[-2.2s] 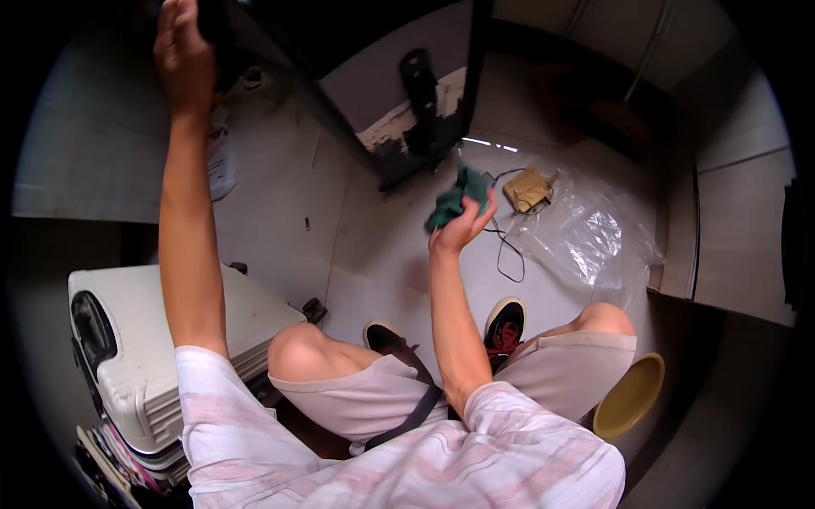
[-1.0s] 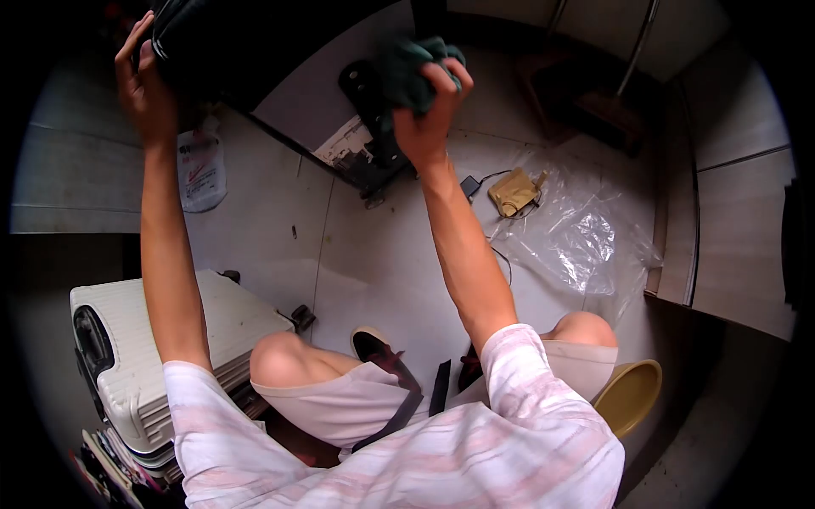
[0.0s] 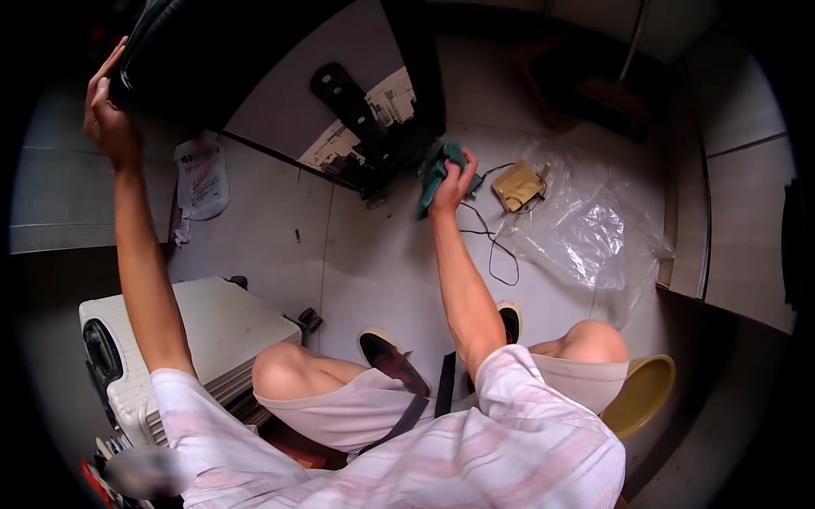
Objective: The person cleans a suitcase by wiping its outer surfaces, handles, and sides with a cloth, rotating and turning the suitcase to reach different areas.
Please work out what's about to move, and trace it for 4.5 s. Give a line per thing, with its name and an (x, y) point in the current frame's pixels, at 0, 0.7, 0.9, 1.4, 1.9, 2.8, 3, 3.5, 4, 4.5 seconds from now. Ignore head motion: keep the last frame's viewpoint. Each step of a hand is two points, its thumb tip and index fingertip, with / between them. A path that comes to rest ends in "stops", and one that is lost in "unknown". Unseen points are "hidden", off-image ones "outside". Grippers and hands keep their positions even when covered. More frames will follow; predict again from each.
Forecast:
black and grey suitcase: (306, 79) (308, 23) (306, 19) (311, 18) (319, 22) (303, 27) (278, 26) stops
green cleaning cloth: (439, 173) (324, 195) (298, 161) (344, 128) (457, 20) (459, 89) (453, 103) outside outside outside
left hand: (102, 82)/(122, 53) (112, 71)/(123, 29) (131, 54)/(124, 29) (137, 44)/(123, 29) outside outside outside (234, 169)/(195, 157) (201, 193)/(171, 183) (216, 219)/(186, 205)
right hand: (448, 164)/(457, 152) (292, 204)/(346, 170) (283, 165)/(308, 117) (345, 130)/(348, 69) (443, 22)/outside (485, 48)/(463, 54) (494, 73)/(466, 69) unknown

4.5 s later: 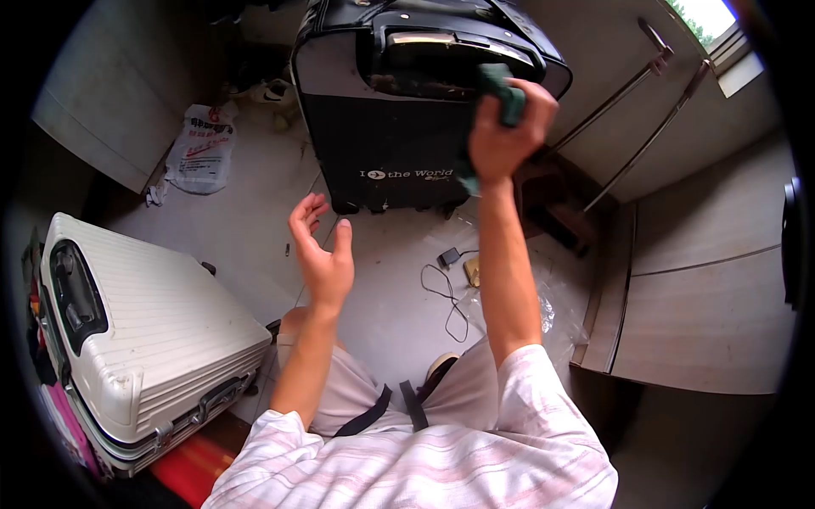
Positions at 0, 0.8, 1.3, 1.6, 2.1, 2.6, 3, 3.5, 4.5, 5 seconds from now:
green cleaning cloth: (499, 97) (420, 88) (348, 151) (352, 114) (315, 206) (323, 26) (319, 157) (301, 188) (341, 204) (323, 85)
left hand: (343, 223)/(312, 196) (329, 243)/(298, 219) (326, 251)/(298, 226) (314, 253)/(288, 231) (304, 211)/(304, 190) (279, 245)/(259, 216) (241, 267)/(221, 248) (263, 266)/(243, 252) (286, 259)/(270, 249) (314, 253)/(299, 241)
right hand: (481, 105)/(494, 94) (419, 85)/(432, 74) (350, 153)/(353, 137) (354, 115)/(357, 104) (328, 217)/(321, 190) (323, 57)/(315, 15) (318, 164)/(311, 134) (313, 193)/(296, 174) (349, 221)/(336, 198) (330, 120)/(312, 90)

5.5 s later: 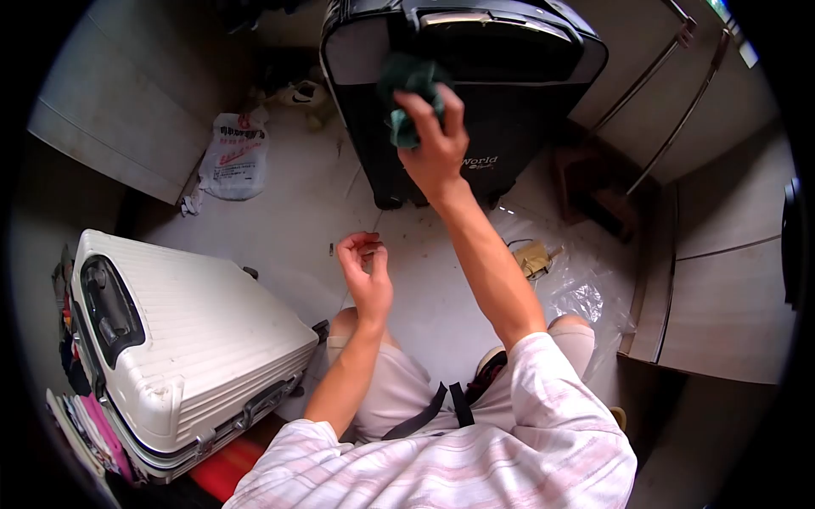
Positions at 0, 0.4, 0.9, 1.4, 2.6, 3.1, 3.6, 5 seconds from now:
black and grey suitcase: (461, 92) (461, 92) (461, 92) (461, 92) (468, 77) (471, 100) (470, 108) (493, 134)
green cleaning cloth: (410, 95) (382, 114) (425, 217) (448, 205) (594, 123) (502, 197) (509, 193) (489, 181)
left hand: (379, 247)/(363, 235) (376, 252)/(361, 240) (376, 253)/(361, 241) (390, 251)/(376, 236) (532, 122)/(547, 71) (514, 109)/(540, 67) (513, 111)/(544, 71) (512, 119)/(539, 75)
right hand: (407, 126)/(398, 99) (374, 145)/(371, 114) (421, 219)/(421, 193) (439, 209)/(449, 189) (583, 123)/(606, 118) (492, 193)/(506, 187) (503, 189)/(519, 186) (477, 182)/(499, 173)

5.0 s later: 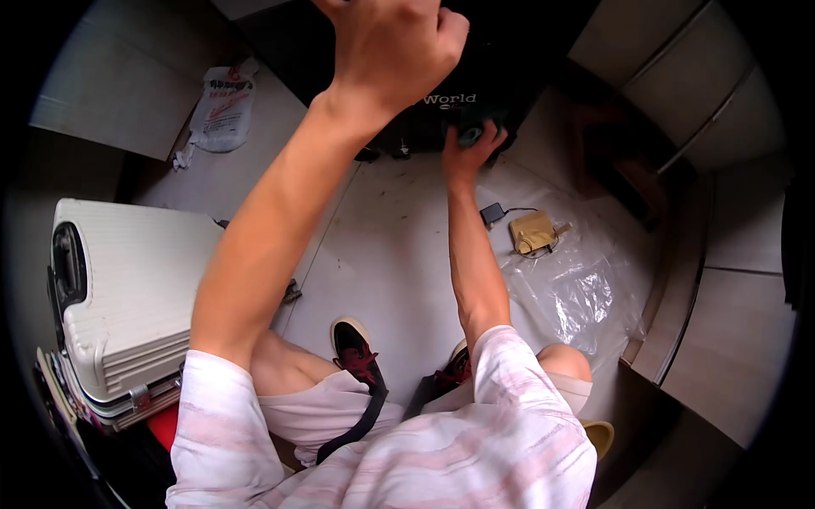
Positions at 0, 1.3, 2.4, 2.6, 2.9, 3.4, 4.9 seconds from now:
black and grey suitcase: (465, 61) (425, 39) (425, 39) (425, 39) (425, 39) (425, 39) (422, 22)
green cleaning cloth: (470, 127) (422, 178) (368, 114) (374, 169) (335, 136) (354, 171) (475, 146)
left hand: (441, 8)/outside (299, 104)/(277, 49) (282, 138)/(257, 97) (277, 145)/(254, 107) (277, 146)/(253, 114) (273, 142)/(250, 113) (294, 86)/(303, 83)
right hand: (454, 127)/(483, 117) (414, 182)/(421, 164) (368, 129)/(360, 116) (378, 176)/(371, 161) (330, 160)/(326, 142) (348, 178)/(350, 155) (491, 130)/(536, 114)

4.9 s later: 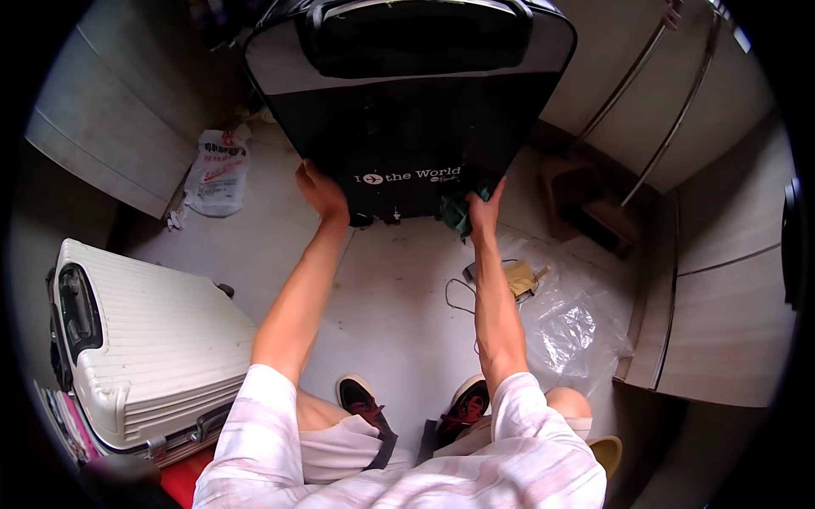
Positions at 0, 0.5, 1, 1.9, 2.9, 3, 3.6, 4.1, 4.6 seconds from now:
black and grey suitcase: (410, 104) (410, 97) (432, 137) (398, 153) stops
green cleaning cloth: (458, 211) (487, 199) (498, 212) (412, 227) (368, 269) (352, 202) (417, 289) (327, 209) (405, 269)
left hand: (303, 164)/(308, 159) (374, 203)/(335, 212) (474, 268)/(411, 261) (356, 278)/(353, 271) (392, 306)/(384, 299) (395, 306)/(388, 300) (377, 319)/(372, 316) (390, 310)/(386, 309) (361, 320)/(361, 316)
right hand: (471, 196)/(508, 177) (489, 178)/(508, 150) (490, 221)/(496, 192) (397, 260)/(397, 265) (387, 266)/(347, 270) (378, 216)/(322, 218) (418, 307)/(406, 301) (351, 219)/(291, 213) (395, 285)/(383, 275)

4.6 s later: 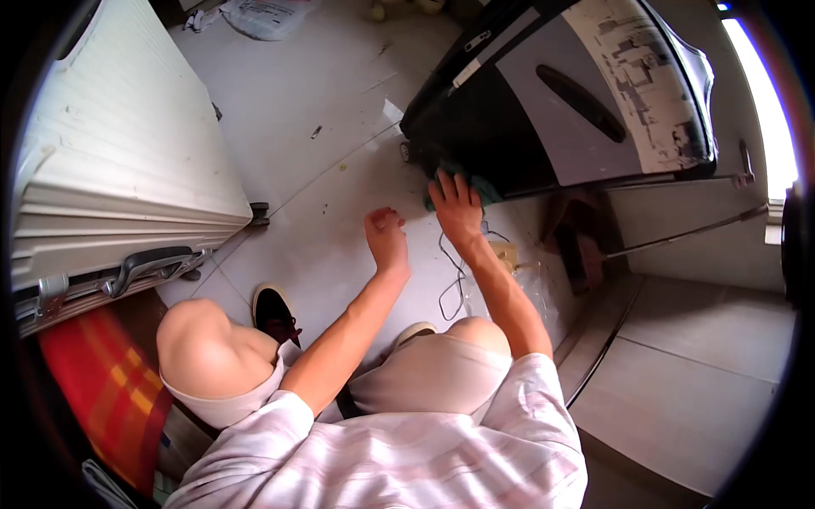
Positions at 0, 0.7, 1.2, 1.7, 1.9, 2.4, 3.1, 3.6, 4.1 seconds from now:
green cleaning cloth: (461, 190) (571, 121) (438, 206) (443, 118) (383, 194) (421, 121) (417, 116) (393, 143) (516, 271)
left hand: (394, 215)/(391, 210) (410, 221)/(407, 216) (380, 213)/(379, 209) (378, 215)/(377, 210) (359, 215)/(355, 209) (384, 222)/(383, 215) (386, 223)/(385, 221) (372, 219)/(373, 215) (376, 217)/(376, 216)
right hand: (439, 199)/(435, 183) (522, 151)/(516, 126) (436, 214)/(424, 197) (407, 158)/(399, 139) (389, 200)/(375, 189) (408, 137)/(397, 125) (403, 135)/(395, 126) (387, 175)/(376, 170) (490, 273)/(482, 262)

